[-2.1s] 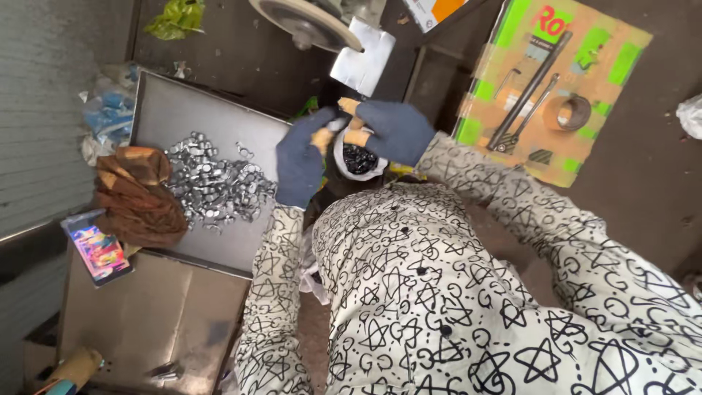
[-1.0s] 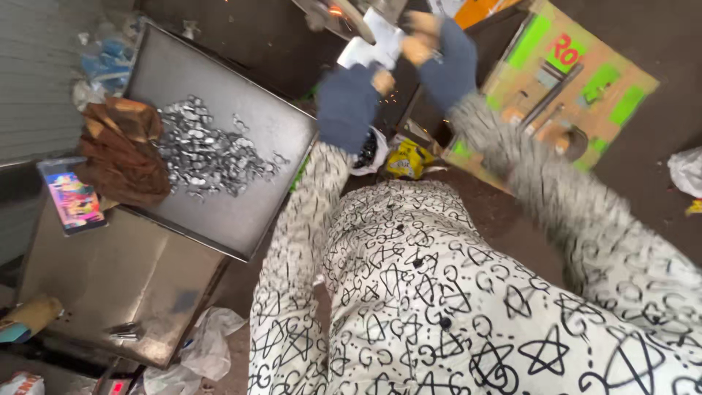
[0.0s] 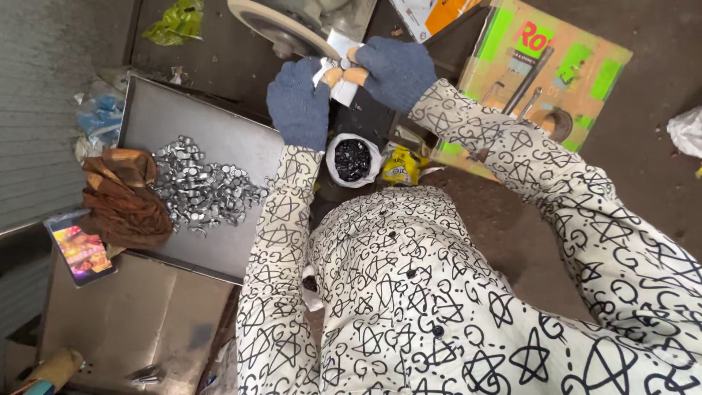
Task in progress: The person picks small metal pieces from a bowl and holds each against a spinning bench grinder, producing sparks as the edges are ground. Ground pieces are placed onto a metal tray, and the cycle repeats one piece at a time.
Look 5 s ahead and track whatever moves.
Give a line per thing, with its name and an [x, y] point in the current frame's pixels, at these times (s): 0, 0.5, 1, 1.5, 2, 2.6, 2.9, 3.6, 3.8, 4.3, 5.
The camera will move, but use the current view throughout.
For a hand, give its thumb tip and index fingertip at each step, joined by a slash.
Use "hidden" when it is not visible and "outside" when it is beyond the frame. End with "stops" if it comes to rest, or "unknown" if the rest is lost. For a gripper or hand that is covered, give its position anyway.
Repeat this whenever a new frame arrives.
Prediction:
small silver metal piece: hidden hidden hidden [318, 145] [346, 64] hidden hidden hidden hidden hidden hidden
left hand: [329, 77]/[319, 62] [335, 88]/[330, 62] [265, 162]/[253, 134] [308, 148]/[310, 124] [333, 75]/[318, 60] [356, 89]/[338, 73] [248, 149]/[220, 129] [331, 81]/[326, 72] [329, 81]/[321, 69] [327, 75]/[315, 58] [352, 127]/[329, 102]
right hand: [347, 81]/[358, 65] [361, 70]/[349, 59] [365, 155]/[375, 147] [330, 154]/[332, 138] [349, 79]/[356, 56] [362, 62]/[360, 42] [354, 147]/[346, 156] [342, 93]/[345, 76] [346, 93]/[351, 74] [349, 79]/[358, 62] [385, 104]/[373, 113]

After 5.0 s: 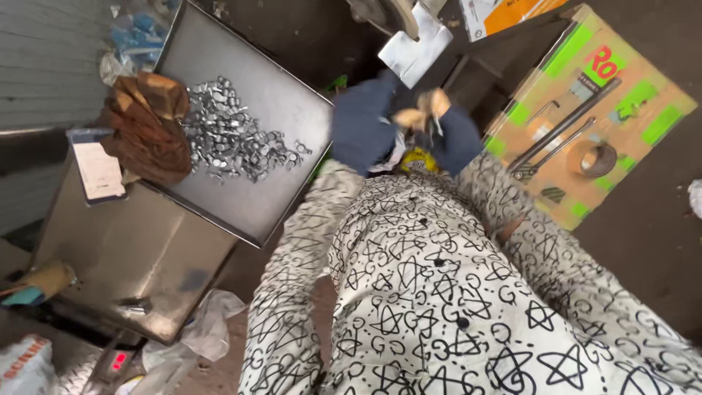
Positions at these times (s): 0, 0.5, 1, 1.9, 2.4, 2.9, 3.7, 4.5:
small silver metal piece: hidden hidden [414, 61] [410, 48] [420, 88] [399, 162] hidden hidden
left hand: [402, 111]/[386, 79] [298, 95]/[298, 73] [390, 65]/[395, 40] [385, 69]/[385, 36] [402, 101]/[405, 81] [397, 170]/[401, 150] [297, 106]/[297, 88] [392, 61]/[385, 48]
right hand: [440, 94]/[424, 101] [376, 139]/[375, 139] [417, 76]/[423, 50] [421, 60]/[420, 41] [424, 102]/[423, 73] [408, 173]/[407, 132] [382, 168]/[390, 155] [411, 66]/[422, 47]

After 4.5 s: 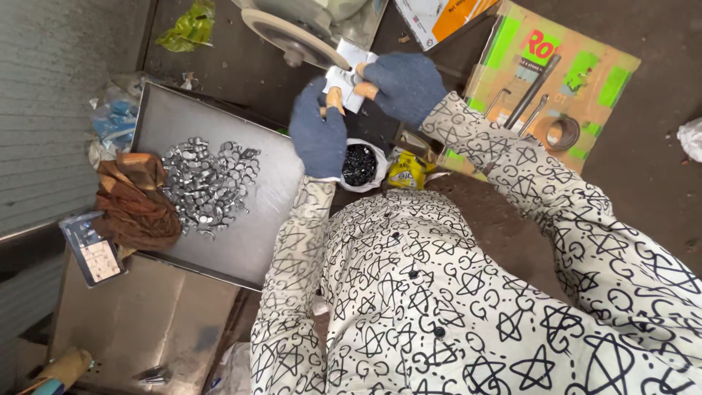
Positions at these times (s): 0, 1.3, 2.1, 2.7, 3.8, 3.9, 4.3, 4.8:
small silver metal piece: hidden hidden [350, 109] [354, 75] hidden hidden hidden hidden
small silver metal piece: hidden hidden hidden hidden [323, 124] [349, 95] [355, 72] hidden
left hand: [338, 92]/[330, 82] [251, 148]/[218, 131] [335, 108]/[340, 101] [340, 98]/[332, 71] [332, 134]/[319, 112] [339, 101]/[329, 84] [342, 88]/[333, 80] [370, 120]/[359, 98]
right hand: [356, 92]/[362, 74] [363, 165]/[354, 170] [358, 123]/[355, 97] [368, 83]/[361, 66] [332, 144]/[334, 141] [351, 103]/[357, 88] [360, 85]/[365, 64] [388, 66]/[389, 52]

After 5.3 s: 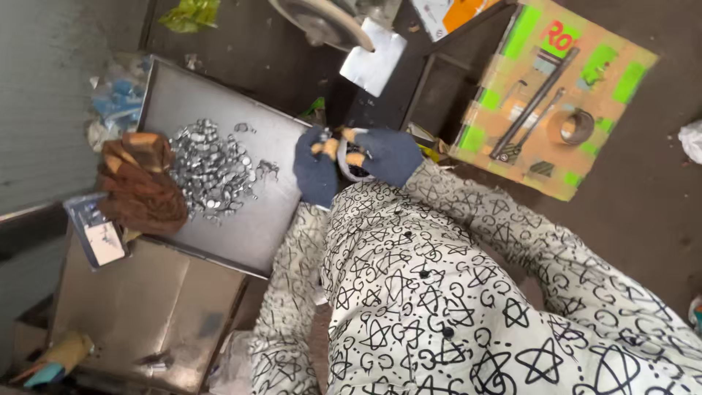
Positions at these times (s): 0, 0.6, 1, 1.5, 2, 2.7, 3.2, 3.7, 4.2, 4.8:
small silver metal piece: [328, 136] [373, 55] [372, 60] hidden hidden hidden hidden hidden hidden hidden
small silver metal piece: hidden hidden hidden hidden [364, 101] [369, 59] hidden hidden hidden hidden
small silver metal piece: hidden hidden hidden hidden hidden hidden hidden [368, 72] [370, 56] [378, 57]
left hand: [328, 138]/[317, 126] [353, 71]/[345, 61] [363, 76]/[356, 62] [291, 166]/[278, 139] [349, 110]/[344, 80] [364, 76]/[357, 57] [259, 135]/[249, 109] [358, 82]/[355, 70] [354, 70]/[346, 61] [383, 81]/[371, 77]
right hand: [355, 160]/[354, 135] [379, 68]/[383, 45] [390, 61]/[386, 51] [378, 158]/[386, 149] [365, 119]/[370, 90] [389, 71]/[377, 58] [367, 155]/[360, 159] [371, 86]/[380, 80] [373, 75]/[383, 62] [389, 59]/[386, 37]

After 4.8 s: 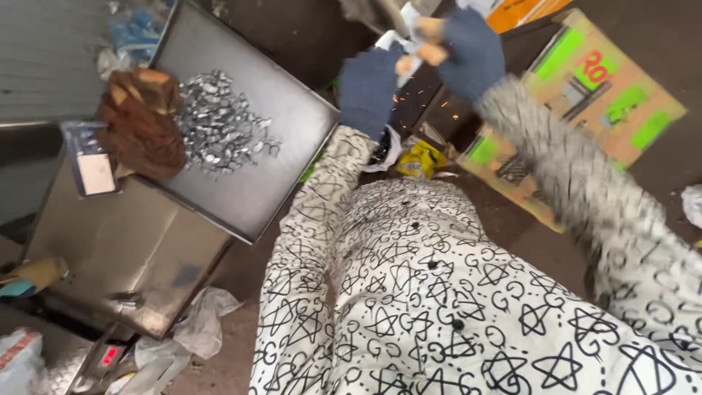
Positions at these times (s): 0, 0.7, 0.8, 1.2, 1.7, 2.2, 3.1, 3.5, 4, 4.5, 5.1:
small silver metal piece: hidden [365, 119] [383, 107] [409, 45] [408, 46] [404, 49] hidden hidden hidden hidden hidden
small silver metal piece: hidden hidden hidden hidden hidden hidden hidden hidden hidden [383, 124] [405, 41]
left hand: [410, 72]/[399, 65] [360, 120]/[358, 80] [373, 106]/[376, 63] [392, 56]/[382, 43] [386, 56]/[379, 42] [404, 61]/[407, 44] [175, 130]/[163, 140] [173, 128]/[163, 141] [255, 94]/[250, 90] [369, 126]/[374, 109] [390, 52]/[382, 42]
right hand: [420, 51]/[423, 27] [367, 145]/[364, 112] [382, 124]/[381, 90] [406, 60]/[419, 42] [407, 64]/[419, 42] [418, 61]/[409, 49] [428, 144]/[418, 143] [424, 154]/[417, 154] [394, 170]/[395, 161] [384, 134]/[377, 109] [406, 59]/[420, 45]

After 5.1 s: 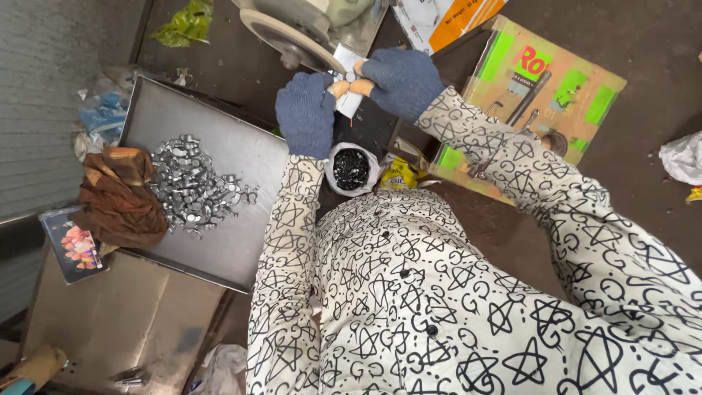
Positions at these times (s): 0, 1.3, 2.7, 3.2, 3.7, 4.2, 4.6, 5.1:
small silver metal piece: hidden hidden hidden [291, 151] [288, 160] [348, 77] [351, 78] hidden
left hand: [339, 88]/[329, 81] [317, 148]/[315, 121] [274, 182]/[249, 167] [273, 171]/[256, 149] [287, 164]/[284, 150] [330, 96]/[324, 75] [337, 100]/[328, 73] [325, 130]/[312, 102]
right hand: [354, 91]/[364, 76] [339, 156]/[338, 127] [360, 169]/[350, 176] [342, 169]/[345, 159] [340, 177]/[341, 166] [354, 90]/[358, 75] [359, 89]/[359, 72] [384, 139]/[371, 146]

